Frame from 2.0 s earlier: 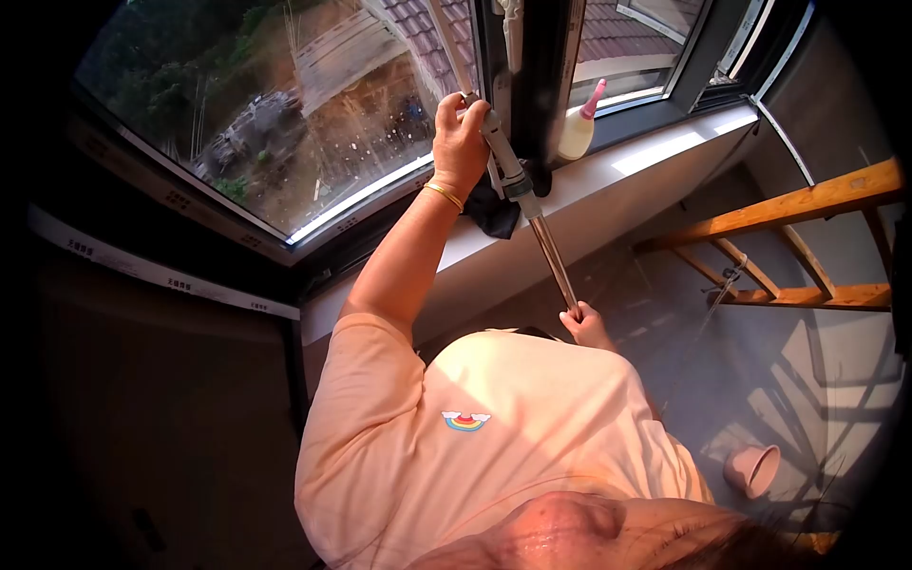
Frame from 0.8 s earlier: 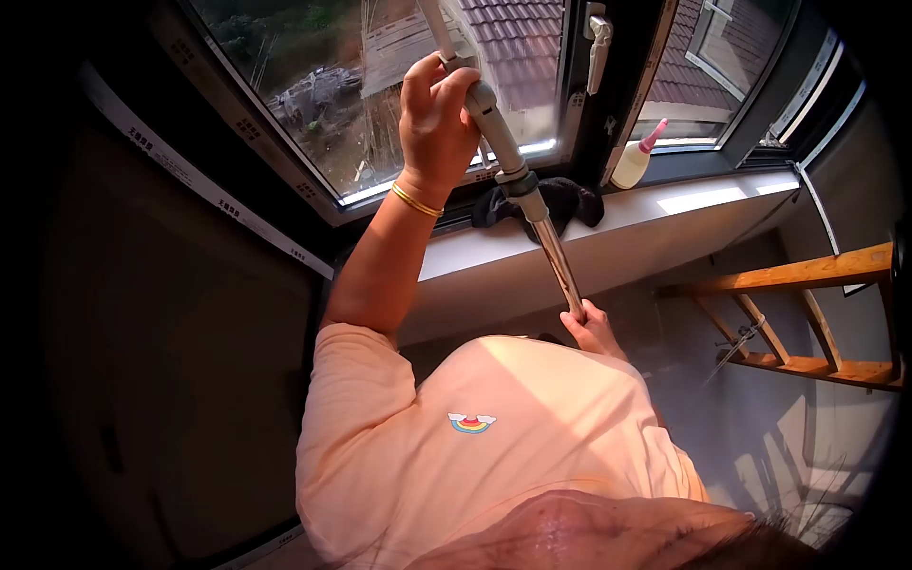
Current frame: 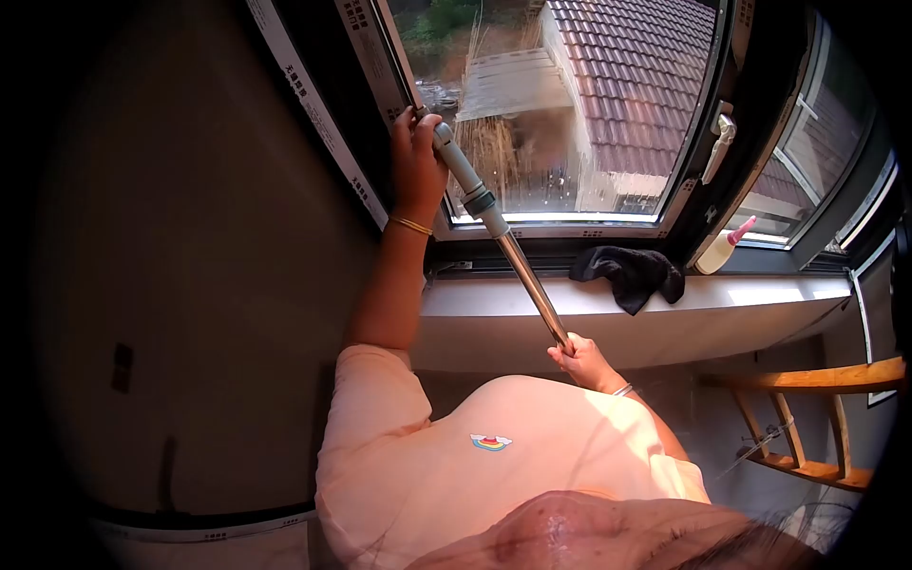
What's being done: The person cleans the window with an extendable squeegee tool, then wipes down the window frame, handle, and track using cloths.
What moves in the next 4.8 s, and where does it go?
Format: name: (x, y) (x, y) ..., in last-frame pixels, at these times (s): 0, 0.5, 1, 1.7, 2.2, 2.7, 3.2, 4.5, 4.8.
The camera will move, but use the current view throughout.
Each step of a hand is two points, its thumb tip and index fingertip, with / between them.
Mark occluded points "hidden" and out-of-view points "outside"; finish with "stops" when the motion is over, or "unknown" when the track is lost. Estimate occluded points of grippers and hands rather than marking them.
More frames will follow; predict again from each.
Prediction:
extendable squeegee with metal pole: (475, 192) (478, 200) (472, 199) (472, 199) (473, 200) (479, 205) (514, 207) (608, 212) (625, 214)
left hand: (440, 141)/(438, 118) (442, 149)/(446, 129) (435, 162)/(419, 138) (437, 155)/(426, 144) (435, 157)/(432, 143) (448, 157)/(442, 142) (489, 153)/(483, 141) (592, 156)/(595, 137) (613, 155)/(616, 138)
right hand: (551, 351)/(572, 357) (548, 348)/(563, 353) (544, 345)/(562, 350) (549, 358)/(569, 363) (546, 361)/(562, 365) (536, 362)/(552, 368) (556, 362)/(570, 367) (613, 361)/(621, 365) (623, 361)/(631, 365)

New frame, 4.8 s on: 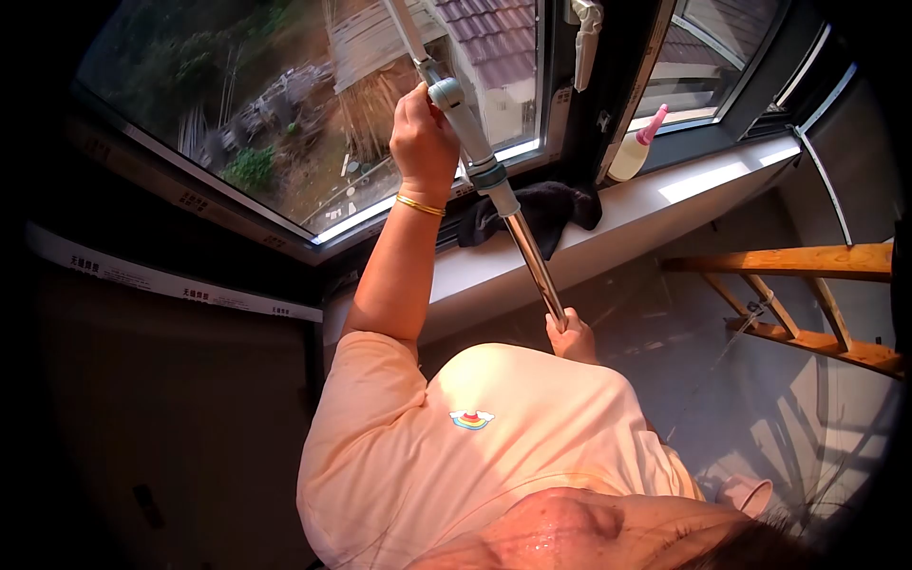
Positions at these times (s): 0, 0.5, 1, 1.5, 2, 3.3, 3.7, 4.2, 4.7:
extendable squeegee with metal pole: (483, 167) (525, 153) (560, 144) (573, 139) (569, 134) (566, 205) (598, 223) (652, 260) (680, 313)
left hand: (433, 107)/(427, 86) (486, 90)/(485, 66) (528, 76)/(528, 56) (545, 70)/(547, 52) (557, 196)/(561, 179) (526, 225)/(535, 207) (542, 218)/(541, 208) (577, 234)/(580, 234) (616, 334)/(628, 313)
right hand: (549, 319)/(560, 320) (569, 308)/(579, 310) (585, 297)/(594, 301) (592, 294)/(601, 298) (592, 299)/(601, 310) (585, 330)/(595, 342) (597, 332)/(609, 345) (609, 353)/(620, 334) (624, 346)/(631, 345)

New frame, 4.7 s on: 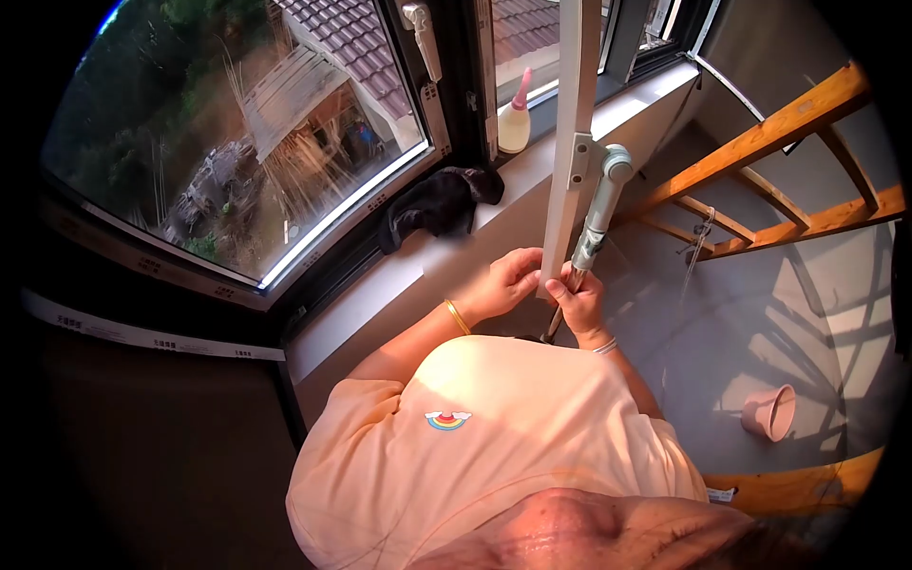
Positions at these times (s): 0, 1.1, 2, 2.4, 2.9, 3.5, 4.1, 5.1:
extendable squeegee with metal pole: (591, 235) (662, 245) (596, 322) (589, 382) (615, 433) (692, 367) (715, 483) (610, 565)
bunch of dark gray and green cloths: (442, 204) (454, 190) (382, 230) (423, 240) (643, 351) (622, 422) (558, 364) (569, 346)
left hand: (539, 277)/(544, 256) (473, 183)/(451, 166) (358, 213)/(373, 200) (493, 212)/(486, 177) (667, 316)/(673, 282) (643, 403)/(641, 399) (558, 335)/(565, 326) (568, 310)/(568, 305)
right hand: (548, 284)/(557, 282) (616, 278)/(624, 281) (544, 339)/(556, 343) (551, 419)/(565, 419) (579, 466)/(586, 469) (641, 395)/(643, 405) (668, 471)/(670, 474) (605, 555)/(611, 558)

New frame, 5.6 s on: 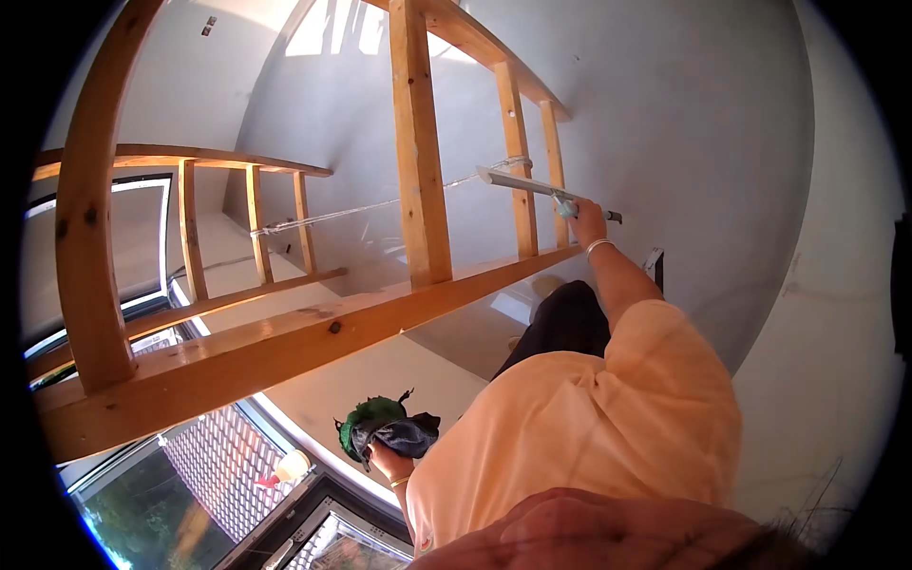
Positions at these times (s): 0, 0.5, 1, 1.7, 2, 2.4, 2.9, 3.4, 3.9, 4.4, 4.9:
extendable squeegee with metal pole: (569, 208) (544, 219) (544, 210) hidden hidden hidden hidden hidden hidden hidden hidden
bunch of dark gray and green cloths: (385, 432) (389, 437) (381, 423) (379, 473) (374, 491) (352, 488) (441, 529) (486, 551) (459, 558) (449, 556) (448, 558)
left hand: (366, 434)/(372, 425) (369, 438)/(373, 429) (364, 437)/(365, 421) (374, 473)/(368, 465) (396, 520)/(385, 492) (351, 499)/(351, 488) (453, 538)/(436, 536) (499, 565)/(483, 557) (451, 565)/(443, 561) (464, 559)/(454, 554) (472, 564)/(461, 560)
right hand: (568, 216)/(571, 208) (552, 226)/(551, 212) (560, 293)/(565, 286) (367, 479)/(349, 473) (357, 492)/(354, 490) (333, 495)/(330, 484) (422, 530)/(413, 526) (469, 554)/(468, 548) (413, 548)/(431, 552) (417, 551)/(423, 550) (409, 550)/(412, 551)

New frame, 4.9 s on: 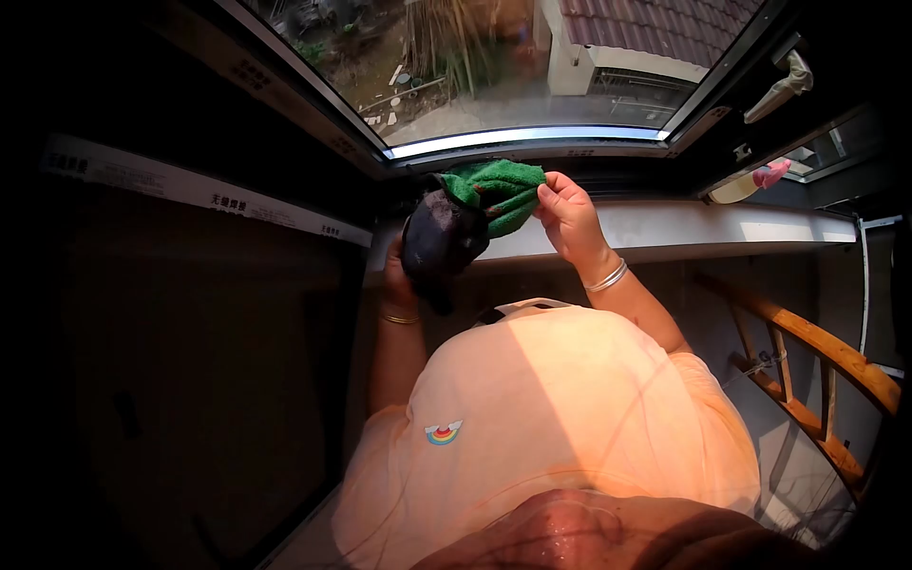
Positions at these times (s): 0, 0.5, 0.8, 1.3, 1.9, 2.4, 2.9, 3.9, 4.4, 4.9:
bunch of dark gray and green cloths: (463, 224) (568, 202) (626, 208) (573, 200) (425, 239) (396, 250) (404, 245) (496, 206) (631, 190) (561, 181)
left hand: (417, 240)/(438, 221) (531, 182)/(558, 175) (609, 183)/(640, 188) (559, 173)/(587, 168) (397, 236)/(425, 212) (363, 250)/(386, 223) (375, 246)/(396, 219) (471, 203)/(505, 188) (612, 173)/(635, 177) (549, 195)/(552, 159)
right hand: (538, 190)/(528, 183) (638, 176)/(635, 171) (664, 159)/(677, 147) (621, 151)/(630, 148) (443, 169)/(445, 166) (397, 180)/(391, 172) (396, 179)/(392, 174) (525, 158)/(515, 147) (662, 158)/(660, 144) (692, 138)/(695, 137)

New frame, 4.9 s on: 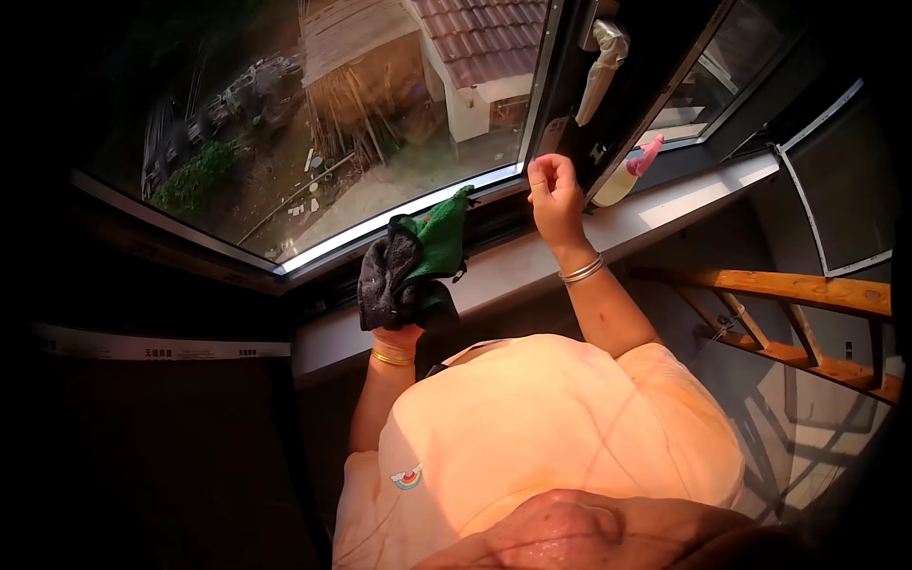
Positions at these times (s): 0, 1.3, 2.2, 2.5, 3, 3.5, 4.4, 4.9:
bunch of dark gray and green cloths: (410, 264) (407, 278) (355, 309) (360, 302) (480, 276) (490, 268) (644, 113) (609, 121)
left hand: (399, 281)/(399, 244) (363, 287)/(386, 263) (312, 325)/(329, 295) (315, 314)/(336, 286) (437, 313)/(441, 279) (448, 279)/(478, 268) (618, 127)/(634, 51) (569, 93)/(598, 56)
right hand: (532, 168)/(539, 164) (567, 91)/(543, 105) (454, 250)/(441, 258) (448, 291)/(437, 262) (547, 211)/(549, 194) (545, 188)/(552, 165) outside outside

